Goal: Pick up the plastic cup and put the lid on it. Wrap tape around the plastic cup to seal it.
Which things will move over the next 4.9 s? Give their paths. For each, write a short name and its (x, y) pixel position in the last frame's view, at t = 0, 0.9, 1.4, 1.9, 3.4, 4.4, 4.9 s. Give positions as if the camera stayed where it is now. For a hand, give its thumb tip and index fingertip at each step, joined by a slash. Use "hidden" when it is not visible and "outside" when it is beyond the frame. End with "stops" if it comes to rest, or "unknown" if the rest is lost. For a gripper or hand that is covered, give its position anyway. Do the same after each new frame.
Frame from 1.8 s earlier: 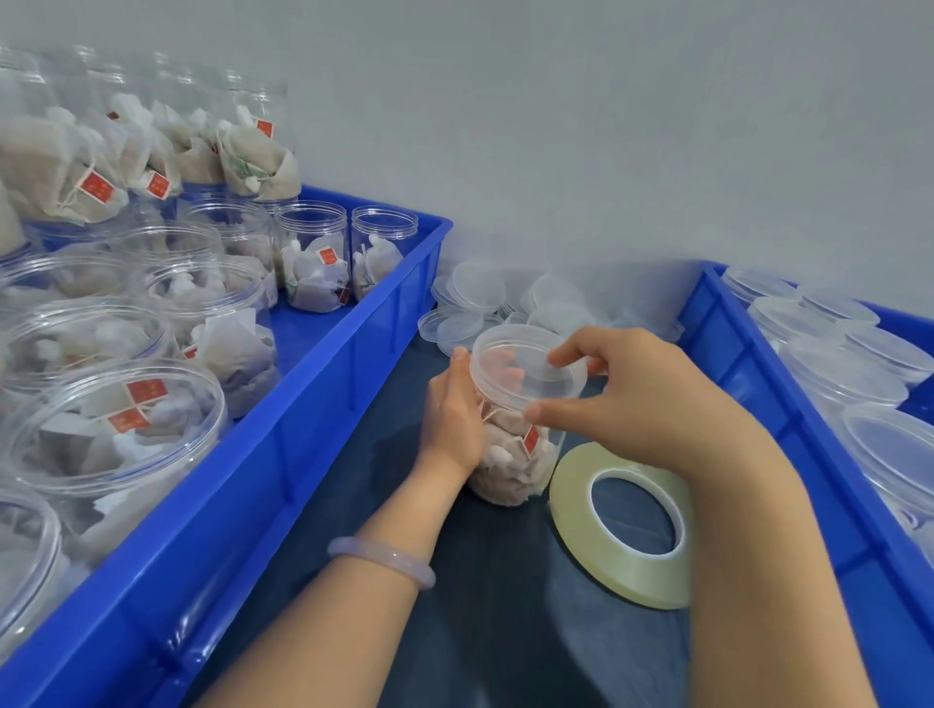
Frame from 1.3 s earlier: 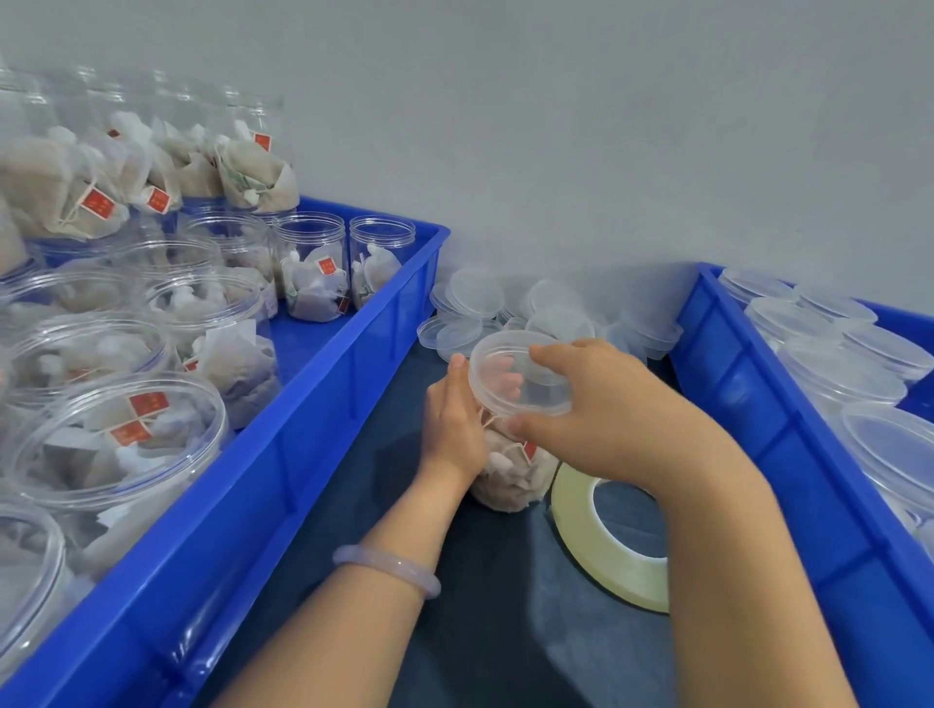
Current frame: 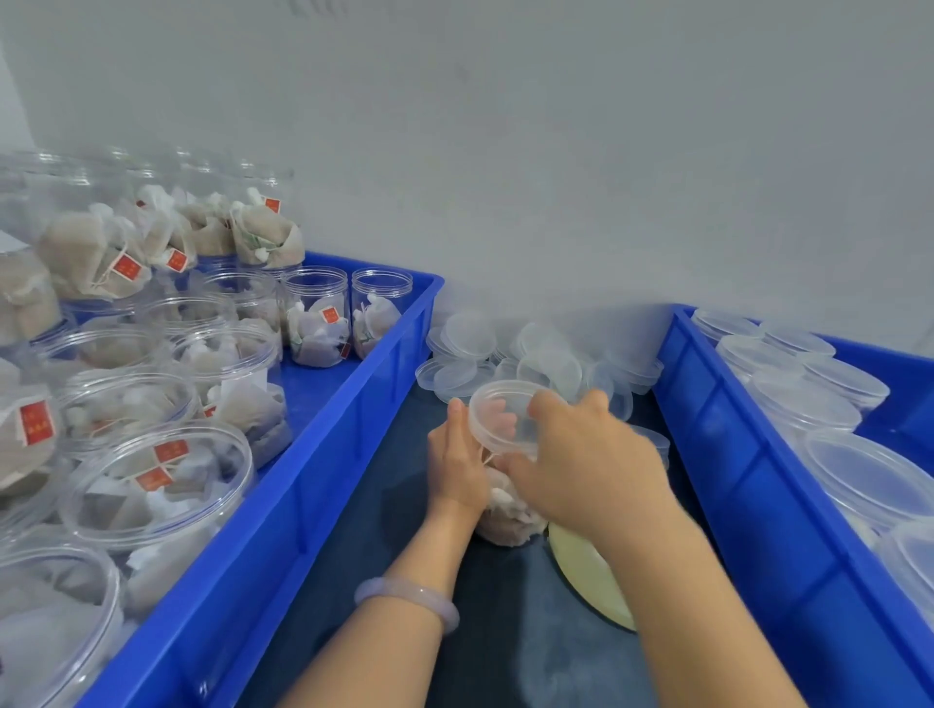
clear plastic cup of tea bags: (508, 489) (514, 488) (510, 497) (482, 460) (484, 446) (494, 463) (490, 463)
translucent round plastic lid: (517, 416) (516, 412) (511, 422) (487, 406) (487, 403) (495, 407) (492, 409)
roll of clear yellowish tape: (610, 562) (610, 562) (610, 562) (640, 553) (599, 528) (617, 429) (612, 432)
left hand: (458, 398)/(504, 425) (456, 407)/(506, 441) (540, 504)/(526, 430) (537, 481)/(467, 394) (517, 514)/(524, 533) (518, 440)/(479, 390) (537, 462)/(480, 400)
right hand: (485, 435)/(532, 414) (464, 440)/(489, 368) (456, 432)/(486, 377) (544, 510)/(593, 495) (527, 543)/(514, 495) (524, 444)/(524, 457) (507, 437)/(533, 465)

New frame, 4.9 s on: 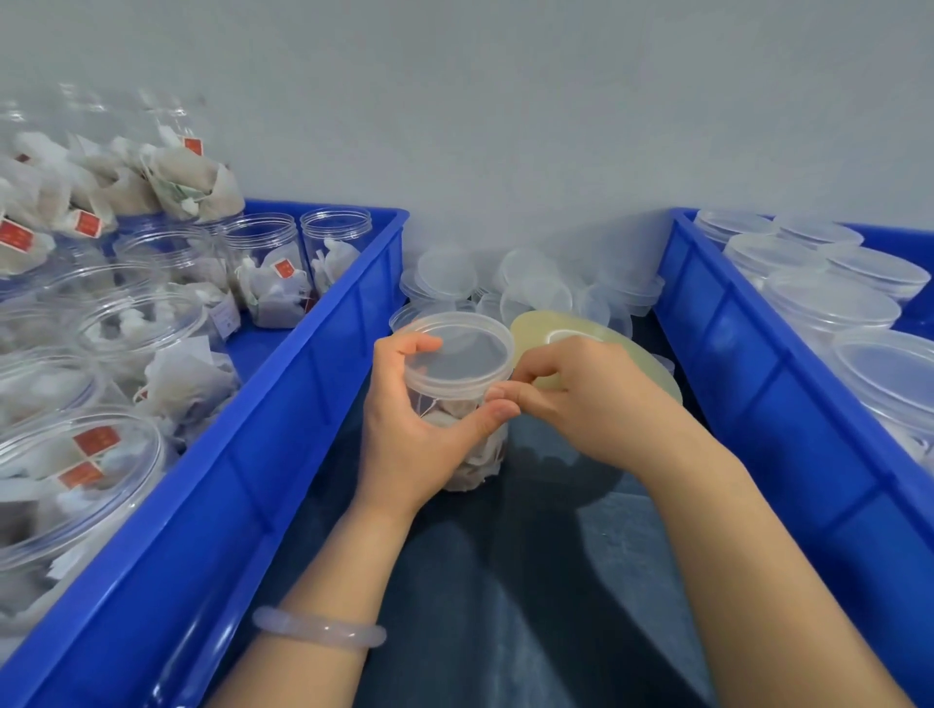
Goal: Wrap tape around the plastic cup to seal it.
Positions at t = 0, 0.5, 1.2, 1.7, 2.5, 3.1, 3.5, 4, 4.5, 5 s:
clear plastic cup of tea bags: (461, 413) (462, 418) (458, 417) (458, 420) (457, 491) (467, 478) (449, 466) (439, 474) (456, 489) (435, 467)
translucent round plastic lid: (457, 350) (458, 355) (455, 354) (456, 356) (454, 386) (480, 376) (451, 371) (442, 376) (457, 384) (443, 370)
roll of clear yellowish tape: (594, 362) (588, 388) (570, 377) (577, 390) (604, 418) (642, 443) (616, 467) (619, 445) (619, 444) (626, 464)
left hand: (515, 407)/(442, 342) (520, 434)/(443, 344) (518, 427)/(439, 344) (512, 400)/(440, 347) (469, 414)/(448, 378) (473, 388)/(459, 350) (470, 387)/(445, 349) (445, 391)/(451, 356) (435, 411)/(470, 372) (482, 374)/(439, 354)
right hand: (480, 381)/(514, 410) (509, 427)/(501, 410) (493, 383)/(498, 400) (490, 389)/(504, 401) (521, 395)/(518, 398) (517, 395)/(495, 350) (506, 460)/(503, 352) (514, 384)/(506, 397) (500, 408)/(481, 357) (500, 402)/(496, 346)

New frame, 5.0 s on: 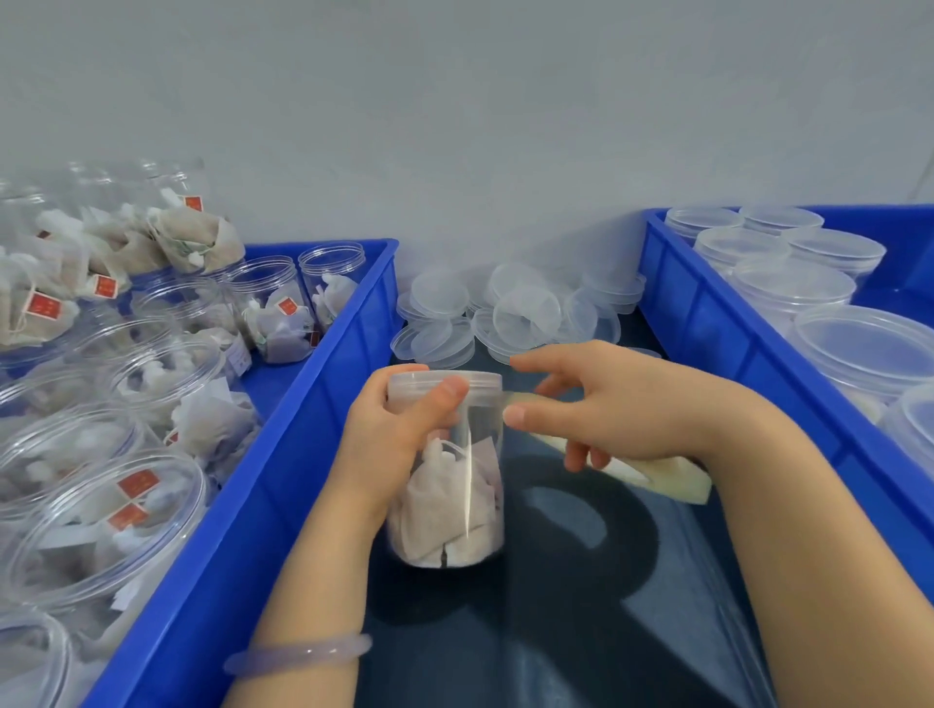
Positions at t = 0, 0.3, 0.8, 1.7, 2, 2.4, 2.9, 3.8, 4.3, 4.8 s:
clear plastic cup of tea bags: (447, 474) (458, 484) (460, 510) (448, 489) (452, 491) (451, 491) (440, 484) (468, 473) (466, 507) (463, 512)
translucent round plastic lid: (445, 385) (460, 392) (465, 410) (450, 397) (453, 399) (453, 397) (446, 394) (465, 383) (465, 413) (462, 417)
roll of clear yellowish tape: (610, 450) (616, 445) (611, 444) (609, 443) (607, 451) (606, 444) (602, 466) (597, 437) (601, 448) (587, 451)
left hand: (479, 385)/(440, 371) (465, 398)/(463, 388) (453, 418)/(477, 377) (466, 412)/(453, 374) (464, 412)/(457, 375) (464, 419)/(446, 356) (471, 409)/(442, 356) (492, 420)/(461, 371) (505, 470)/(476, 399) (542, 464)/(519, 394)
right hand: (499, 409)/(491, 359) (509, 399)/(502, 407) (502, 425)/(488, 408) (497, 407)/(496, 397) (486, 410)/(495, 405) (479, 417)/(477, 394) (484, 403)/(483, 386) (488, 406)/(472, 384) (504, 460)/(482, 388) (497, 449)/(486, 399)

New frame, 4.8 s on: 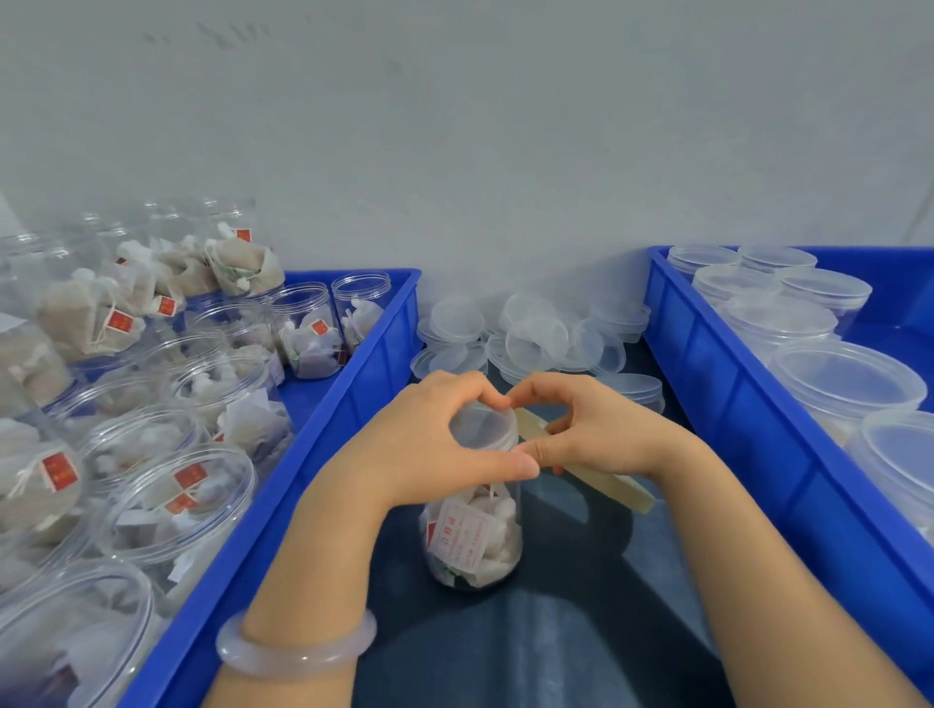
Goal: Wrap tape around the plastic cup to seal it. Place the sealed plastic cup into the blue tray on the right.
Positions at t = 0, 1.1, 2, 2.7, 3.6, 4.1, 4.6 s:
clear plastic cup of tea bags: (471, 508) (465, 501) (468, 445) (465, 439) (469, 447) (483, 442) (793, 222)
translucent round plastic lid: (473, 426) (470, 423) hidden (454, 389) (457, 391) (472, 384) (858, 102)
roll of clear yellowish tape: (581, 460) (588, 495) (650, 501) (612, 485) stops
left hand: (541, 468)/(523, 408) (513, 476)/(526, 418) (503, 417)/(504, 392) (420, 366)/(448, 363) (421, 350)/(463, 363) (445, 361)/(470, 368) (764, 98)/(752, 108)
right hand: (503, 457)/(495, 413) (507, 478)/(526, 451) (545, 500)/(571, 507) (487, 445)/(510, 366) (480, 338)/(465, 357) (505, 367)/(499, 345) (912, 66)/(863, 57)

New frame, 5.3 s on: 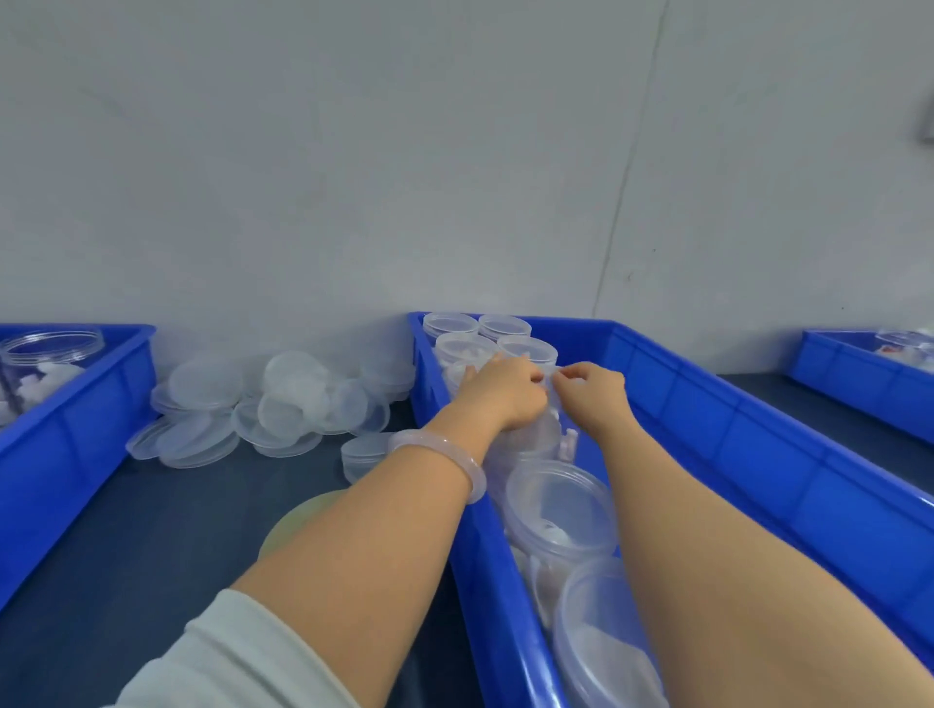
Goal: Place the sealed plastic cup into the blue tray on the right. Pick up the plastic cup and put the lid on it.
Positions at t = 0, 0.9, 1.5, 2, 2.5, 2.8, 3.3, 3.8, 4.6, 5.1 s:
clear plastic cup of tea bags: hidden hidden outside (157, 507) (156, 508) (150, 510) (164, 515) (175, 516) (176, 520) (186, 519)
translucent round plastic lid: (375, 448) (375, 448) (375, 448) (375, 448) (373, 451) (241, 387) (159, 440) (156, 448) (156, 445) (151, 453)
left hand: (537, 385)/(541, 376) (8, 383)/(17, 348) outside (222, 419)/(131, 375) (211, 462)/(138, 423) (213, 462)/(107, 411) (210, 461)/(139, 427) (194, 459)/(176, 438) (148, 482)/(161, 431) (209, 478)/(165, 429)
right hand: (565, 377)/(550, 385) (82, 394)/(106, 356) outside (151, 498)/(187, 442) (328, 468)/(378, 443) (199, 397)/(254, 342) (116, 478)/(138, 403) (58, 467)/(118, 413) (81, 454)/(132, 410) (82, 462)/(119, 442)

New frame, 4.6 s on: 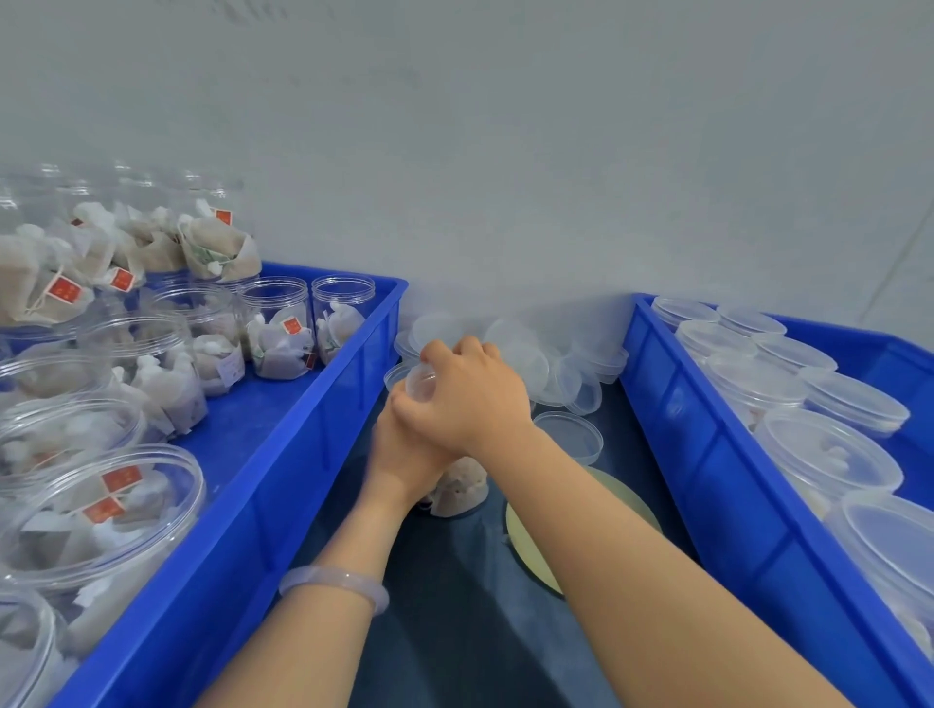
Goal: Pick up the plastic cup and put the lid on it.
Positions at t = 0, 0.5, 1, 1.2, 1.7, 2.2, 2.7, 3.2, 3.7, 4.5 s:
clear plastic cup of tea bags: (454, 455) (453, 456) (449, 458) (451, 458) (452, 460) (449, 460) (449, 465) (452, 461) (449, 463) (450, 437)
left hand: (431, 417)/(445, 375) (472, 424)/(439, 374) (469, 456)/(466, 405) (452, 428)/(459, 390) (470, 425)/(440, 382) (485, 445)/(432, 384) (472, 439)/(455, 399) (469, 415)/(454, 386) (448, 410)/(446, 373) (520, 539)/(507, 468)
right hand: (399, 383)/(424, 352) (400, 390)/(415, 378) (400, 382)/(431, 368) (402, 381)/(425, 363) (400, 408)/(397, 370) (398, 412)/(386, 385) (391, 398)/(398, 380) (400, 401)/(407, 360) (395, 397)/(422, 365) (533, 555)/(527, 478)

